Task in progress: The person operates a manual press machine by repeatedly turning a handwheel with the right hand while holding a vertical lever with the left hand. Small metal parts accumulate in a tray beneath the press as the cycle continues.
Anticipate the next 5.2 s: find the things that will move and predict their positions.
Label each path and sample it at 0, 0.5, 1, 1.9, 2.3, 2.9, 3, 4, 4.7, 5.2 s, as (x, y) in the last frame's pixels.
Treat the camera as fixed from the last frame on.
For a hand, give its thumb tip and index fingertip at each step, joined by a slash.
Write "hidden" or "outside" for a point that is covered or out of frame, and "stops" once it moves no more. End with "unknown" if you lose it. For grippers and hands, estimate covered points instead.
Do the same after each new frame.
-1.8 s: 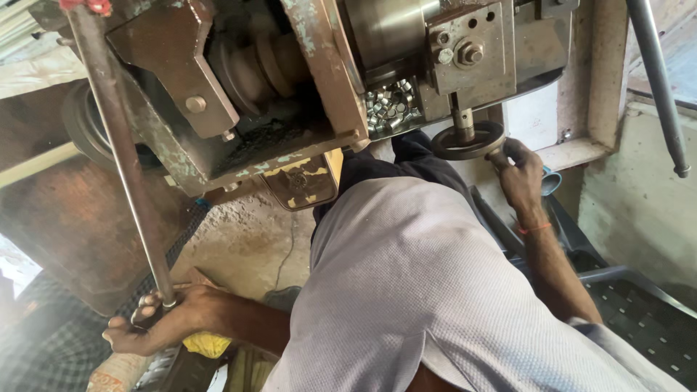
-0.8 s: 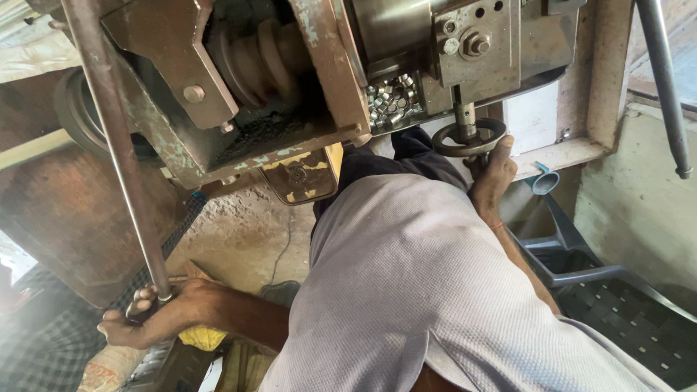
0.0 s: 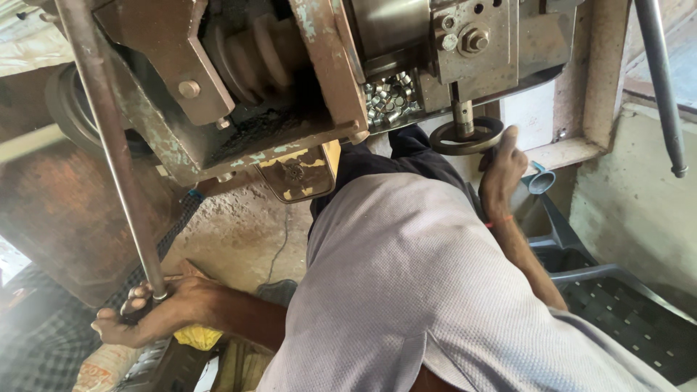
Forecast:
dark metal handwheel: (466, 135) (487, 149) (460, 132) (466, 138) stops
long steel lever: (114, 147) (160, 147) (131, 174) (117, 156) (115, 155) (116, 156) (112, 157) (117, 155) (116, 155) (111, 158)
left hand: (91, 331)/(110, 311) (109, 297)/(107, 279) (145, 304)/(113, 334) (85, 331)/(103, 315) (83, 329)/(111, 317) (90, 331)/(90, 311) (85, 331)/(90, 308) (83, 330)/(89, 309) (83, 334)/(108, 317) (76, 331)/(95, 314)
right hand: (517, 133)/(485, 159) (511, 160)/(499, 159) (476, 139)/(480, 133) (456, 151)/(449, 165) (526, 134)/(486, 152) (426, 154)/(435, 156) (455, 148)/(453, 147) (476, 147)/(472, 140) (520, 127)/(482, 148) (434, 147)/(430, 146)

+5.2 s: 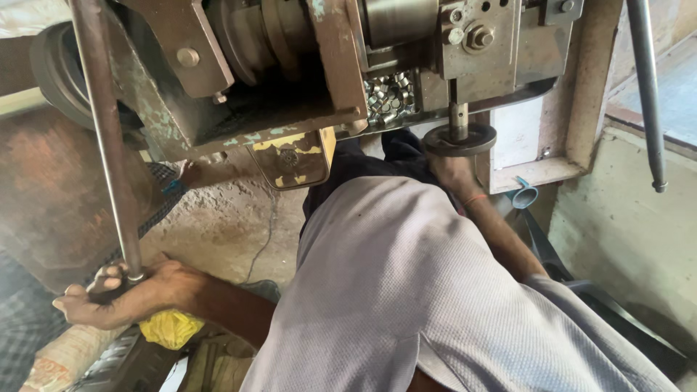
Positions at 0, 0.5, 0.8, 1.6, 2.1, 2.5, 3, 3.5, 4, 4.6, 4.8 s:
left hand: (57, 305)/(77, 290) (80, 304)/(94, 281) (58, 305)/(75, 283) (55, 307)/(76, 285) (61, 304)/(85, 288) (57, 306)/(84, 293) (64, 304)/(84, 288) (60, 308)/(87, 292) (64, 306)/(91, 291) (55, 307)/(87, 292) (69, 304)/(94, 286)
right hand: (432, 146)/(428, 146) (446, 146)/(445, 141) (448, 160)/(444, 156) (513, 128)/(475, 133) (430, 150)/(435, 146) (448, 167)/(437, 166) (442, 165)/(436, 159) (468, 142)/(449, 155) (523, 129)/(486, 156) (476, 152)/(466, 159) (437, 156)/(436, 150)

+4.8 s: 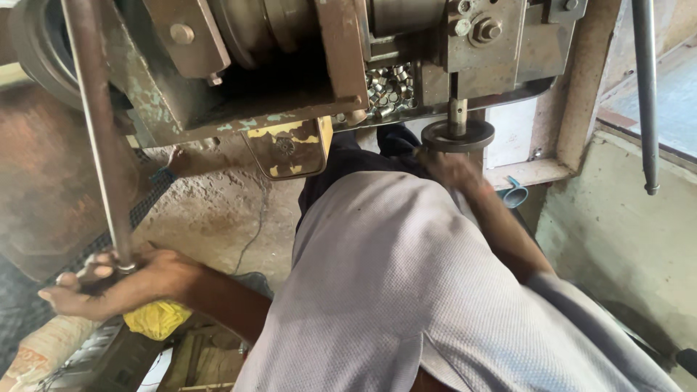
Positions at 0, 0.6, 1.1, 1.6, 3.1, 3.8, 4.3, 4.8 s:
dark metal handwheel: (457, 135) (458, 136) (459, 137) (460, 137) (458, 138) (458, 141) (473, 153) (457, 140)
long steel lever: (99, 118) (99, 122) (101, 120) (101, 118) (101, 116) (105, 122) (139, 99) (106, 125)
left hand: (51, 295)/(78, 277) (44, 298)/(69, 280) (46, 299)/(69, 280) (45, 298)/(72, 279) (43, 293)/(64, 274) (43, 293)/(73, 279) (51, 259)/(74, 244) (46, 302)/(72, 284)
right hand: (433, 154)/(432, 148) (462, 142)/(456, 137) (516, 128)/(475, 140) (436, 143)/(436, 163) (468, 139)/(451, 152) (445, 143)/(443, 163) (444, 176)/(445, 175) (445, 162)/(437, 146)

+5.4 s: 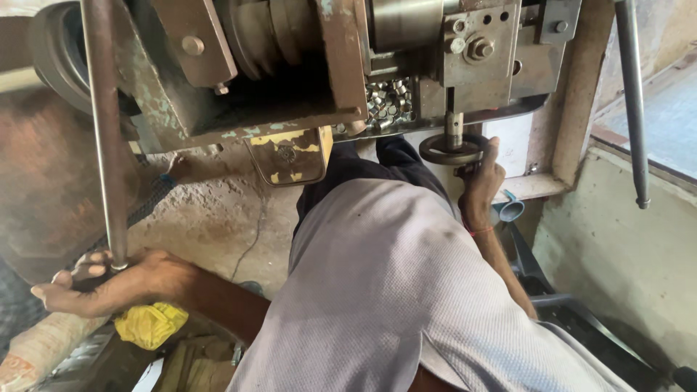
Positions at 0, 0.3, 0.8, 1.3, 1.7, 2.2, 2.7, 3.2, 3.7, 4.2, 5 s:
left hand: (51, 296)/(45, 278) (44, 297)/(55, 274) (47, 291)/(44, 274) (53, 294)/(91, 282) (43, 293)/(65, 275) (34, 296)/(74, 283) (40, 295)/(68, 279) (37, 294)/(66, 277) (29, 297)/(68, 283) (40, 298)/(67, 280) (34, 294)/(74, 283)
right hand: (497, 148)/(466, 149) (510, 141)/(472, 156) (437, 151)/(430, 144) (445, 153)/(440, 145) (459, 156)/(452, 151) (493, 149)/(464, 154) (481, 150)/(455, 172) (448, 174)/(437, 185) (420, 168)/(419, 161) (439, 156)/(433, 164) (417, 159)/(419, 162)

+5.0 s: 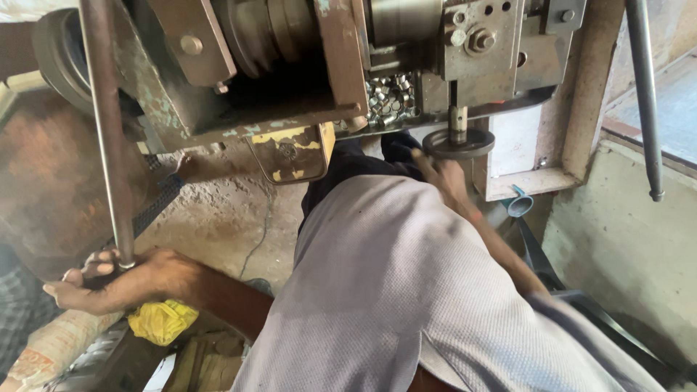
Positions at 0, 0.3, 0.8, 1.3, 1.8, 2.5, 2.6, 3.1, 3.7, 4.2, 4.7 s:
right hand: (423, 155)/(425, 157) (472, 159)/(462, 168) (435, 163)/(435, 146) (434, 158)/(431, 156) (514, 133)/(473, 151) (468, 161)/(458, 166) (437, 169)/(437, 176) (446, 164)/(439, 150) (506, 143)/(474, 157) (454, 150)/(446, 161) (434, 173)/(432, 172)

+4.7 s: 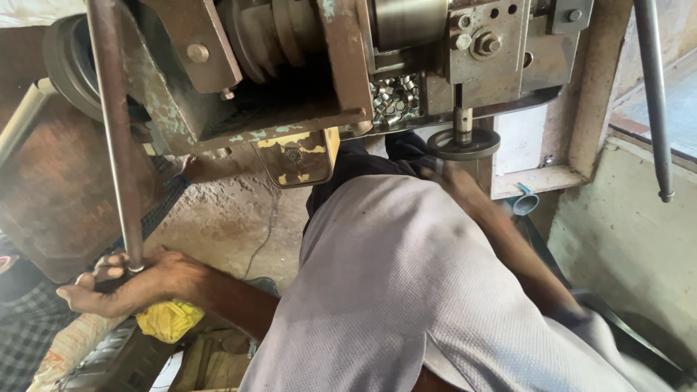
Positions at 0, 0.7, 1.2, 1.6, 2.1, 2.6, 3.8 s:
left hand: (55, 296)/(97, 285) (71, 293)/(97, 282) (61, 296)/(101, 286) (67, 292)/(97, 281) (69, 292)/(101, 281) (63, 291)/(101, 281) (69, 291)/(103, 282)
right hand: (441, 171)/(439, 169) (427, 156)/(428, 153) (443, 153)/(439, 157) (520, 133)/(486, 133) (496, 139)/(472, 161) (466, 160)/(462, 161) (521, 140)/(485, 146)

